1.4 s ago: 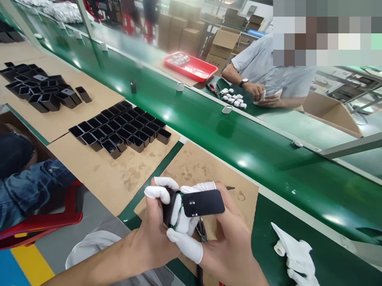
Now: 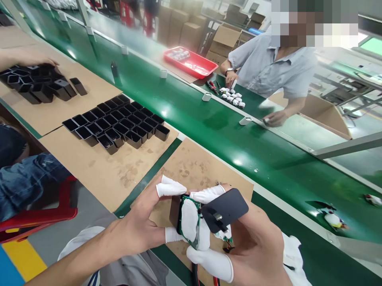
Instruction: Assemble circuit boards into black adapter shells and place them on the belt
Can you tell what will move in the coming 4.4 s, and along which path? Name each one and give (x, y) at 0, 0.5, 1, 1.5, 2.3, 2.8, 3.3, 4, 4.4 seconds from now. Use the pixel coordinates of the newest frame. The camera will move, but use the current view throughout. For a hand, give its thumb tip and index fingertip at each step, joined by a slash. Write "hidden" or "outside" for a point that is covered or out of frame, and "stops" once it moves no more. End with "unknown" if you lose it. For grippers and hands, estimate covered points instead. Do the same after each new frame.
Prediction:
black adapter shell: (177, 213) (176, 214) (176, 213) (175, 210) (175, 207) (177, 211) (178, 213) (183, 196) (189, 197)
green circuit board with black plug cap: (192, 221) (190, 219) (188, 216) (184, 215) (182, 213) (184, 217) (186, 218) (198, 200) (229, 214)
left hand: (189, 237)/(185, 194) (189, 234)/(188, 194) (185, 234)/(185, 193) (185, 228)/(182, 190) (188, 226)/(183, 186) (188, 228)/(183, 193) (187, 223)/(189, 198) (186, 204)/(193, 184) (193, 213)/(192, 178)
right hand: (186, 242)/(193, 215) (183, 240)/(190, 214) (180, 234)/(188, 212) (170, 246)/(179, 206) (171, 230)/(176, 197) (201, 195)/(196, 203) (198, 194)/(192, 202) (186, 216)/(196, 180) (234, 262)/(243, 193)

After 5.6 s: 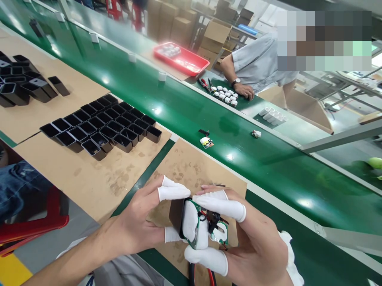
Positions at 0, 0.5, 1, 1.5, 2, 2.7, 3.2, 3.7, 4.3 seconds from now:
black adapter shell: (177, 215) (177, 215) (180, 215) (177, 221) (177, 220) (179, 223) (179, 222) (179, 224) (140, 247)
green circuit board with black plug cap: (194, 223) (189, 220) (203, 241) (196, 235) (195, 232) (192, 228) (190, 226) (189, 231) (143, 253)
left hand: (190, 230)/(194, 194) (184, 227)/(191, 196) (185, 229)/(183, 195) (188, 236)/(191, 201) (191, 237)/(192, 199) (191, 234)/(193, 202) (190, 237)/(192, 202) (185, 233)/(189, 206) (148, 269)/(142, 226)
right hand: (183, 255)/(196, 201) (177, 237)/(185, 199) (196, 274)/(215, 212) (188, 277)/(204, 215) (185, 265)/(200, 211) (183, 244)/(195, 211) (179, 240)/(181, 203) (178, 238)/(179, 206) outside

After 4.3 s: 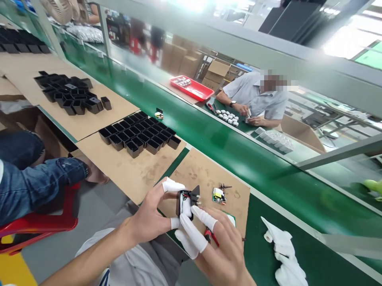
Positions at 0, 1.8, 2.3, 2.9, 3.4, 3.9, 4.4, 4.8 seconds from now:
black adapter shell: (183, 205) hidden hidden (172, 197) (172, 199) (172, 200) (171, 200) (170, 202)
green circuit board with black plug cap: (187, 207) hidden hidden hidden hidden hidden (166, 185) (167, 188)
black tweezers: hidden hidden hidden (196, 229) (190, 220) (186, 216) (183, 220) (181, 225)
left hand: (189, 218)/(184, 192) (89, 107)/(100, 103) unknown

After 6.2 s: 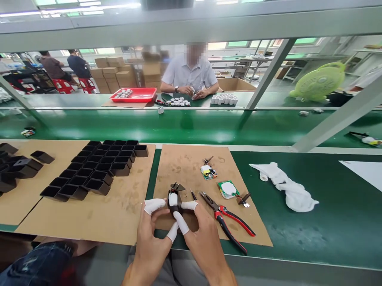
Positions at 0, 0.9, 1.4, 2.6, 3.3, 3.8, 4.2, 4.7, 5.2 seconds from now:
black adapter shell: (174, 204) (175, 213) (181, 212) (181, 212) (175, 211) (178, 207) (175, 205) stops
green circuit board with black plug cap: (174, 199) (177, 206) (182, 211) (180, 205) (173, 206) (175, 202) (174, 201) (173, 201) (176, 198)
left hand: (171, 221)/(165, 205) (171, 221)/(176, 210) (176, 223)/(179, 203) (172, 229)/(176, 218) (170, 228)/(169, 219) (173, 226)/(170, 216) (171, 225)/(168, 213) (167, 219)/(170, 203) (164, 208)/(163, 195)
right hand: (178, 211)/(178, 209) (186, 219)/(177, 205) (187, 209)/(185, 184) (184, 220)/(175, 215) (183, 224)/(173, 226) (185, 221)/(177, 230) (182, 216)/(176, 220) (182, 216)/(174, 216) (183, 210)/(175, 206)

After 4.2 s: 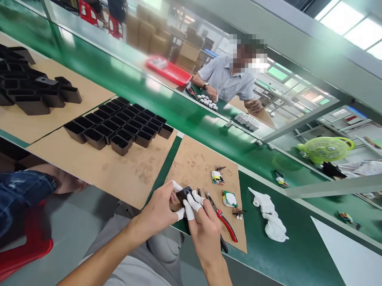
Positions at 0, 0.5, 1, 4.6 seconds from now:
black adapter shell: (184, 195) (185, 196) (191, 196) (175, 109)
green circuit board with black plug cap: (187, 192) (188, 193) (195, 192) hidden
green circuit board with black plug cap: (281, 180) (281, 180) (281, 180) (225, 148)
left hand: (176, 210)/(179, 200) (176, 205)/(183, 192) (176, 194)/(177, 183) (181, 160)/(176, 160)
right hand: (192, 208)/(185, 209) (193, 208)/(186, 205) (198, 205)/(193, 198) (217, 149)/(221, 147)

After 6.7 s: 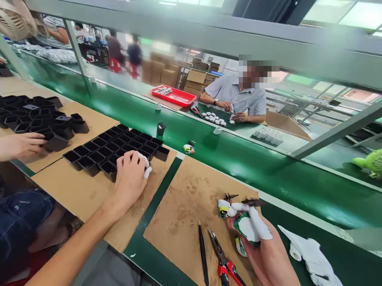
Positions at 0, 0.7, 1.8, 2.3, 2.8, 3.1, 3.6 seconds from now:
green circuit board with black plug cap: (248, 228) (231, 201) (237, 207) (234, 212) (230, 216) (227, 219) (225, 219)
black adapter shell: (138, 163) (198, 211) (198, 199) (205, 217) (209, 219) stops
left hand: (147, 169)/(148, 171) (195, 224)/(193, 209) (205, 215)/(201, 196) (202, 234)/(207, 208) (211, 242)/(215, 210) stops
right hand: (248, 208)/(235, 207) (241, 220)/(226, 199) (246, 226)/(230, 206) unknown

